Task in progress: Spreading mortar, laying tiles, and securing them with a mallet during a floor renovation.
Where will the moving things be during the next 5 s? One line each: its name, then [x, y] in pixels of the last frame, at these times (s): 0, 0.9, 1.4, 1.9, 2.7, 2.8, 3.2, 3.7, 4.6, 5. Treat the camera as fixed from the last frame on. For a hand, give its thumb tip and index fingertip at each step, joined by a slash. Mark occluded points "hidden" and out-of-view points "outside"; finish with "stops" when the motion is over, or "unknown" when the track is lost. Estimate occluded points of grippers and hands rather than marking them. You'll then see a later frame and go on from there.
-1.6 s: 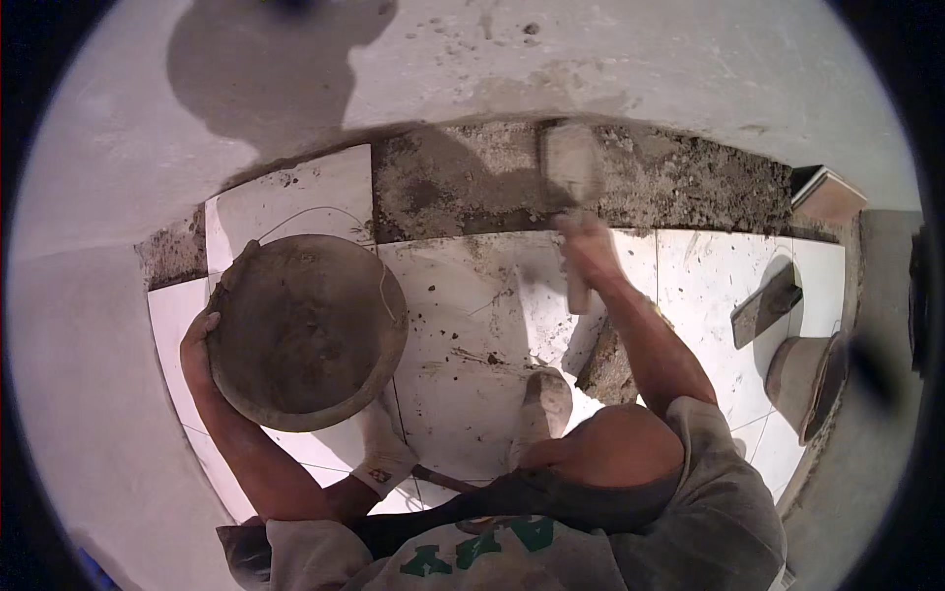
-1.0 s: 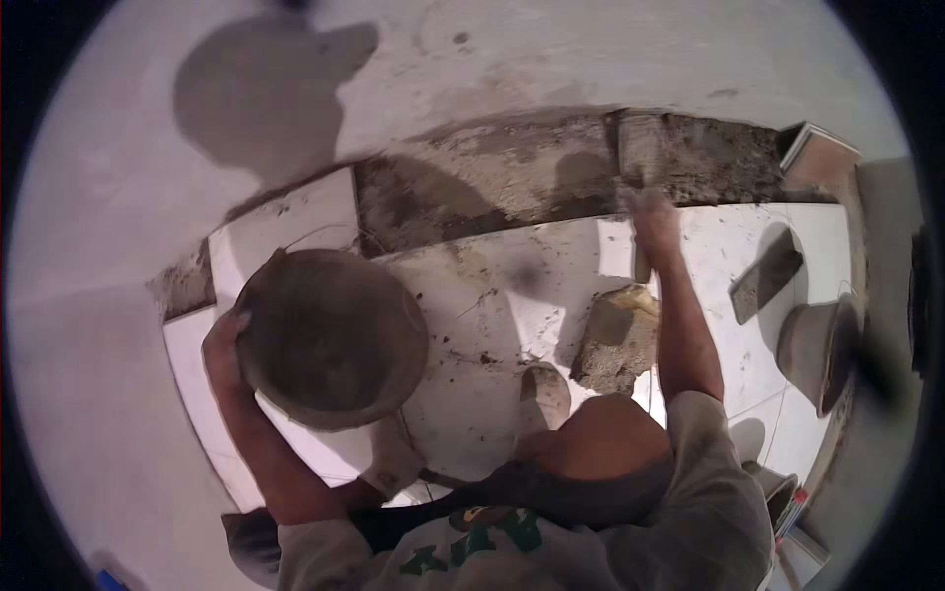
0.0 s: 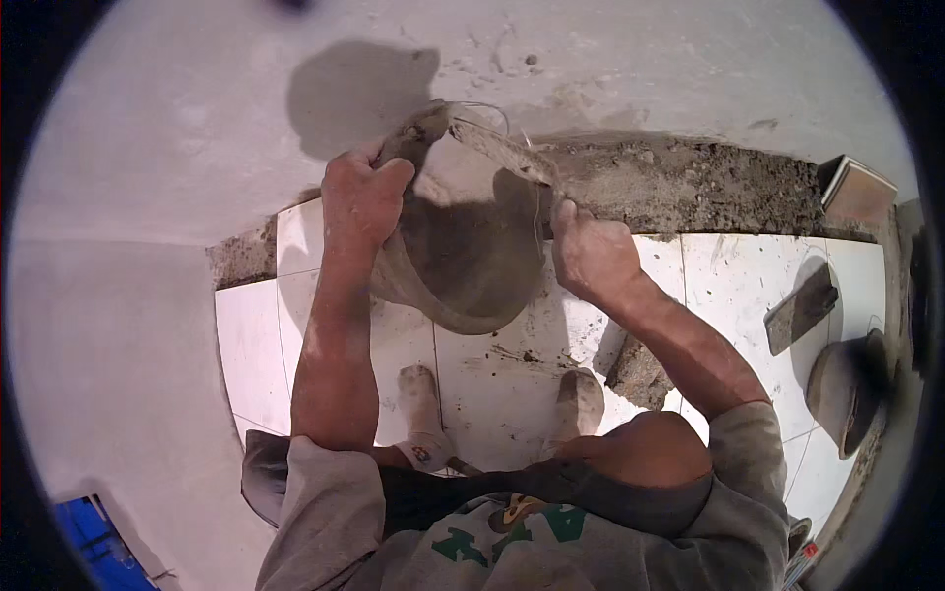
gray mortar bucket with wire handle: [461, 229] [563, 228] [538, 239] [441, 234] [544, 207] [559, 205] [764, 275] [757, 415] [763, 563] outside
wooden-handled mortar trowel: [517, 160] [509, 265] [496, 285] [541, 237] [675, 207] [710, 245] [735, 419] [728, 493] outside outside
left hand: [401, 164]/[402, 147] [554, 167]/[560, 128] [520, 179]/[510, 145] [348, 196]/[343, 170] [422, 139]/[429, 138] [460, 129]/[467, 126] [701, 165]/[703, 160] [753, 284]/[750, 296] [806, 289]/[811, 277] [742, 233]/[739, 226]
right hand: [573, 236]/[572, 221] [527, 317]/[528, 311] [503, 321]/[508, 315] [579, 283]/[569, 288] [655, 268]/[667, 258] [680, 306]/[692, 298] [704, 440]/[703, 436] [715, 499]/[707, 483] outside outside

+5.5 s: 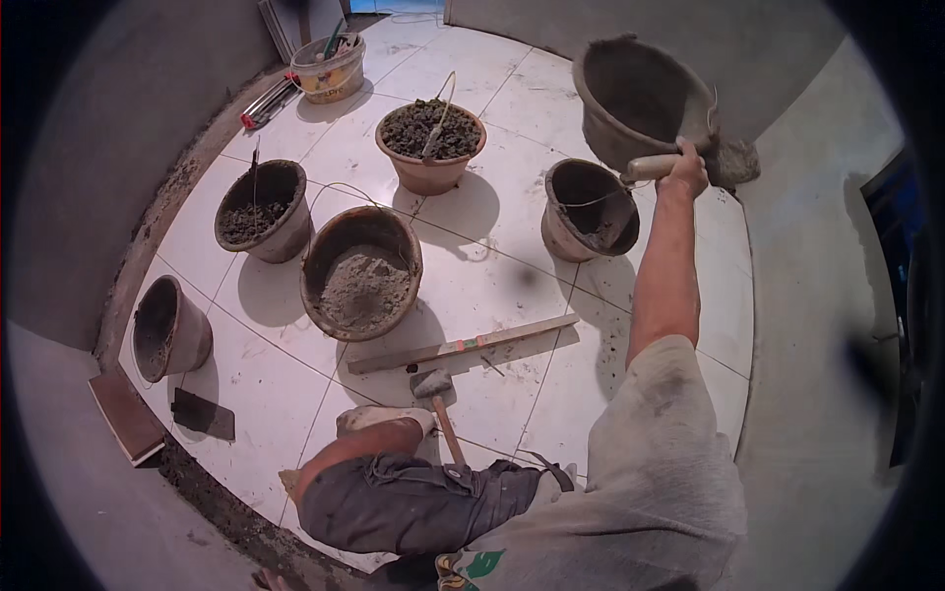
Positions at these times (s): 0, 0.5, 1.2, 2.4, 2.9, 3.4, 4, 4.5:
gray mortar bucket with wire handle: [642, 106] [610, 194] [602, 191] stops
wooden-handled mortar trowel: [712, 164] [654, 242] [501, 225] [371, 283] [371, 283] [371, 283] [371, 283] hidden
green plastic water scoop: hidden hidden hidden hidden hidden hidden [176, 333] [200, 302]
dirty yellow sponge: [291, 482] [291, 482] [291, 482] [291, 482] [291, 430] [293, 382] stops
left hand: [259, 575]/[257, 570] [203, 557]/[206, 555] [286, 587]/[288, 583] [348, 537]/[345, 537] [307, 470]/[301, 467] [313, 506]/[321, 509] [265, 413]/[262, 413] [210, 399]/[226, 405]
right hand: [680, 141]/[679, 147] [626, 224]/[620, 242] [491, 279]/[501, 278] [443, 417]/[439, 409] [379, 434]/[382, 428] [356, 388]/[369, 379] [185, 283]/[190, 286] [205, 290]/[204, 287]

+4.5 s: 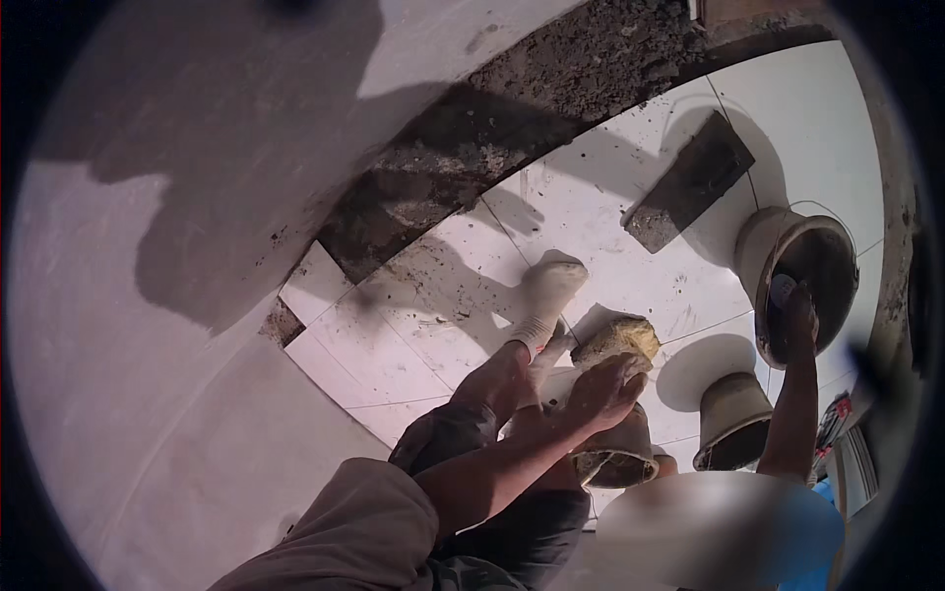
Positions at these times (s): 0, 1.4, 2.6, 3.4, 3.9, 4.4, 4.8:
green plastic water scoop: [786, 293] [792, 261] [795, 273] [756, 53] [449, 106] [632, 64] [836, 324]
left hand: [640, 377]/[630, 357] [650, 377]/[644, 356] [659, 371]/[656, 354] [603, 360]/[605, 341] [558, 347]/[563, 329] [588, 345]/[588, 332] [621, 354]/[620, 339]
right hand: [791, 295]/[798, 284] [773, 297]/[782, 259] [787, 292]/[793, 275] [746, 72]/[757, 61] [448, 148]/[447, 137] [627, 87]/[629, 76] [834, 327]/[846, 325]

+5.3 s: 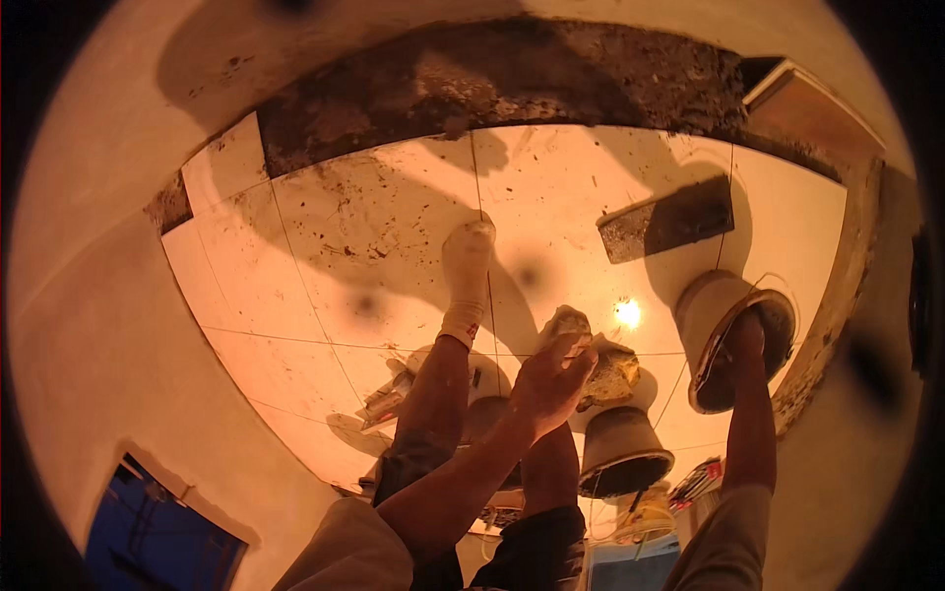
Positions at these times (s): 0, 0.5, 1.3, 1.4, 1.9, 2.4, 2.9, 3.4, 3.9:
green plastic water scoop: [784, 351] [797, 302] [390, 103] [408, 104] [720, 260] [746, 364] [741, 345] stops
left hand: [589, 354]/[578, 340] [553, 318]/[555, 306] [444, 247]/[464, 244] [447, 246]/[466, 243] [547, 301]/[544, 290] [577, 318]/[566, 301] [778, 241]/[767, 206] [773, 273]/[757, 248] [719, 184]/[713, 179]
right hand: [727, 328]/[732, 314] [795, 335]/[806, 340] [390, 116]/[391, 107] [404, 120]/[411, 109] [731, 317]/[738, 313] [736, 382]/[735, 382] [757, 390]/[753, 395] [836, 189]/[820, 193] [836, 105]/[830, 129]

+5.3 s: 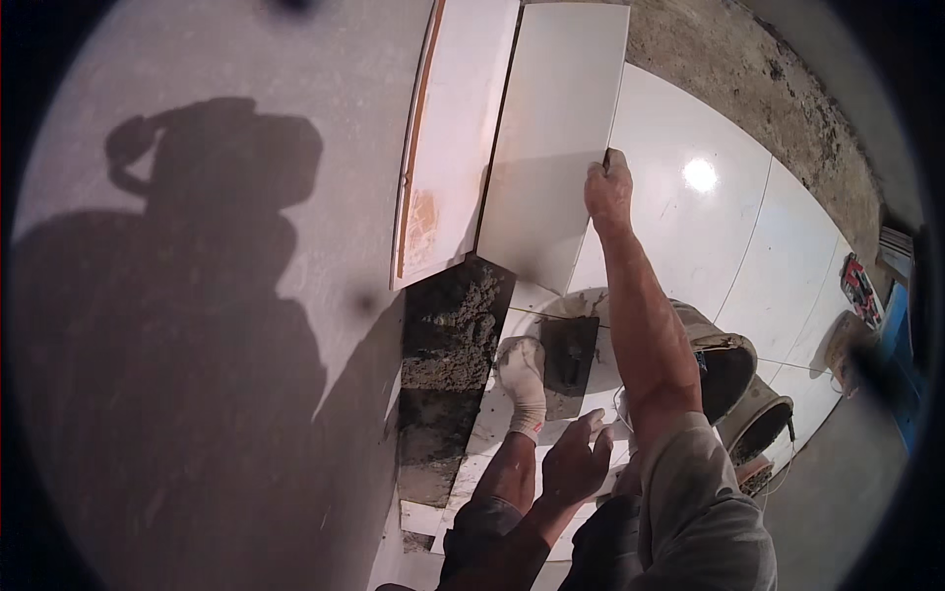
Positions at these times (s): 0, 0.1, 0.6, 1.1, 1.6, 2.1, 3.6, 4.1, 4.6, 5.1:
white cut tile with brown back: [554, 145] [554, 143] [553, 138] [535, 177] stops
white cut tile with orange stain: [455, 140] [455, 140] [455, 140] [457, 125] [458, 125] [482, 131] [507, 119] [636, 250] [741, 565] outside
right hand: [598, 166]/[600, 156] [602, 166]/[602, 158] [608, 164]/[629, 155] [411, 125]/[468, 103] [417, 130]/[470, 108] [468, 128]/[482, 80] [486, 133]/[497, 140] [708, 276]/[686, 245] outside/[752, 590] unknown

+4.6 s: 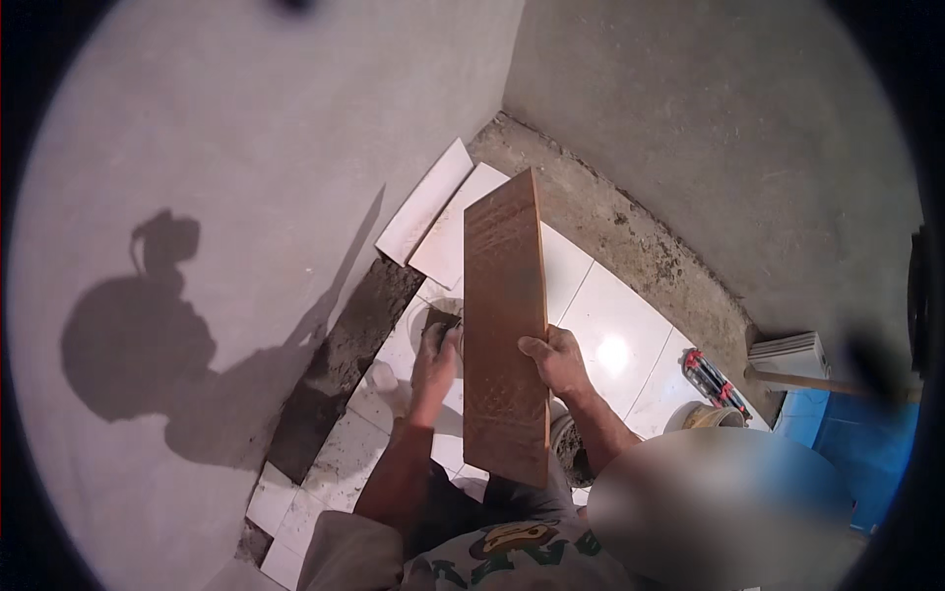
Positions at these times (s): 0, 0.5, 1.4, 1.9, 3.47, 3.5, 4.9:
white cut tile with orange stain: [505, 325] [370, 445] [399, 518] [349, 444] [321, 413] [322, 413] [303, 412]
left hand: [451, 334]/[435, 329] [368, 496]/[426, 496] [340, 587]/[344, 580] [327, 516]/[326, 512] [310, 480]/[309, 480] [311, 480]/[309, 480] [301, 466]/[294, 478]
right hand: [526, 345]/[518, 336] [424, 325]/[489, 273] [451, 447]/[465, 445] [358, 392]/[370, 390] [334, 380]/[340, 373] [335, 380]/[340, 373] [496, 440]/[504, 441]

